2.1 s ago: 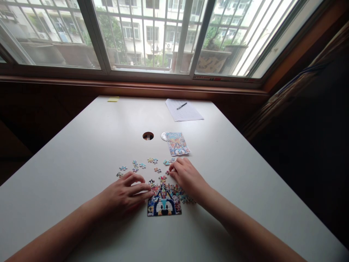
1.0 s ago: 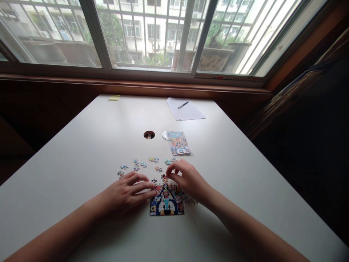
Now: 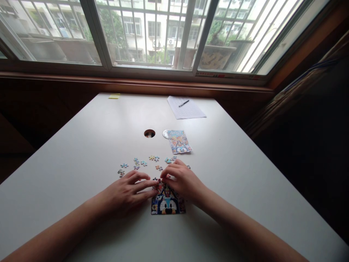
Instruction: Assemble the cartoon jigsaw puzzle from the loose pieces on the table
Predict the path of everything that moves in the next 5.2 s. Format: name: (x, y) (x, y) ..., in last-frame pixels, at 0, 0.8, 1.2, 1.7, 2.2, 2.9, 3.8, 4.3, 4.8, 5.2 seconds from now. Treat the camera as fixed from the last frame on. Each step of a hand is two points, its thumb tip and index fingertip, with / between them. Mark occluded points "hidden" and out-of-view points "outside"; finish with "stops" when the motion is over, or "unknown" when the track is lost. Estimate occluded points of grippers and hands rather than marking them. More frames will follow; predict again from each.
right hand: (164, 178)/(162, 180) (171, 188)/(164, 185) (172, 187)/(166, 186) (179, 172)/(174, 173) (172, 189)/(164, 184) stops

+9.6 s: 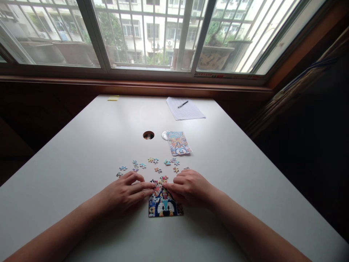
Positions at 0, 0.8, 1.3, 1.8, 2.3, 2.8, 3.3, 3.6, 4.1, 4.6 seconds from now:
left hand: (142, 196)/(155, 192) (142, 196)/(155, 192) (142, 196)/(155, 192) (142, 196)/(155, 191) (142, 196)/(155, 192) (142, 196)/(155, 192) (139, 194)/(153, 190) (129, 175)/(138, 173) (134, 169)/(138, 167) (147, 163)/(148, 159)
right hand: (171, 191)/(165, 187) (171, 191)/(164, 187) (171, 191)/(164, 187) (171, 191)/(164, 187) (170, 191)/(164, 187) (171, 191)/(164, 187) (173, 188)/(166, 185) (179, 173)/(174, 171) (183, 167)/(178, 166) (185, 165)/(179, 165)

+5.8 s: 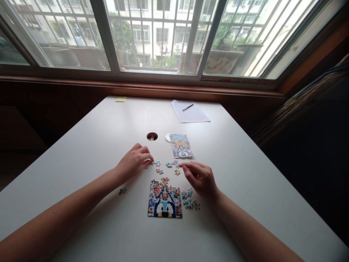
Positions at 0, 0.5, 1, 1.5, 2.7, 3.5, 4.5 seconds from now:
yellow puzzle piece: (152, 162) (151, 162) (151, 163) (151, 163) (155, 169) (160, 179) (159, 180)
left hand: (152, 161)/(154, 162) (148, 162)/(149, 160) (148, 163)/(150, 162) (150, 163)/(151, 163) (152, 168)/(152, 168) (159, 179)/(159, 177) (157, 179)/(157, 178)
right hand: (185, 168)/(179, 168) (184, 169)/(179, 168) (184, 169)/(179, 169) (184, 169)/(179, 169) (182, 170)/(177, 170) (172, 184)/(167, 181) (168, 189)/(162, 183)

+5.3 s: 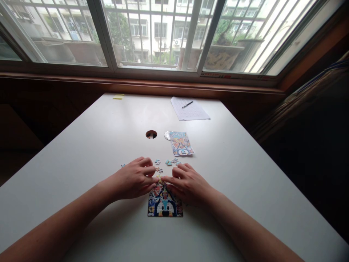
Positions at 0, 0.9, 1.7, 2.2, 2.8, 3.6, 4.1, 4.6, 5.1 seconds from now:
left hand: (155, 185)/(158, 183) (152, 182)/(159, 179) (152, 185)/(161, 181) (144, 160)/(150, 158) (125, 152)/(127, 153) (107, 160)/(110, 164) (108, 160)/(111, 163) (118, 180)/(124, 180) (123, 187)/(129, 187)
right hand: (169, 186)/(162, 179) (181, 167)/(174, 165) (190, 155)/(183, 157) (193, 153)/(185, 154) (194, 152)/(187, 153) unknown

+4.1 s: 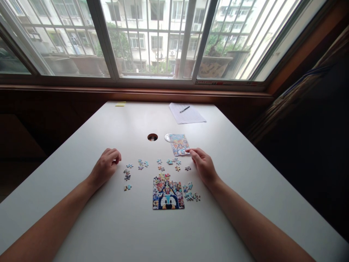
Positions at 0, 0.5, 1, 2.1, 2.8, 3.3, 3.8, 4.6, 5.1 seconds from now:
turquoise and yellow puzzle piece: (128, 188) (128, 188) (133, 187) (140, 189) stops
left hand: (114, 161)/(117, 164) (124, 180)/(129, 180) (129, 186)/(134, 186) (136, 183)/(142, 183) (124, 154)/(126, 152) (124, 156)/(127, 152) (123, 156)/(127, 154) (122, 157)/(127, 154) (122, 159)/(126, 157)
right hand: (192, 151)/(186, 151) (191, 151)/(186, 152) (190, 152)/(185, 153) (191, 152)/(185, 153) (196, 150)/(190, 151) (200, 148)/(194, 149) (200, 148)/(194, 148) (198, 148)/(192, 149) (197, 148)/(191, 150)

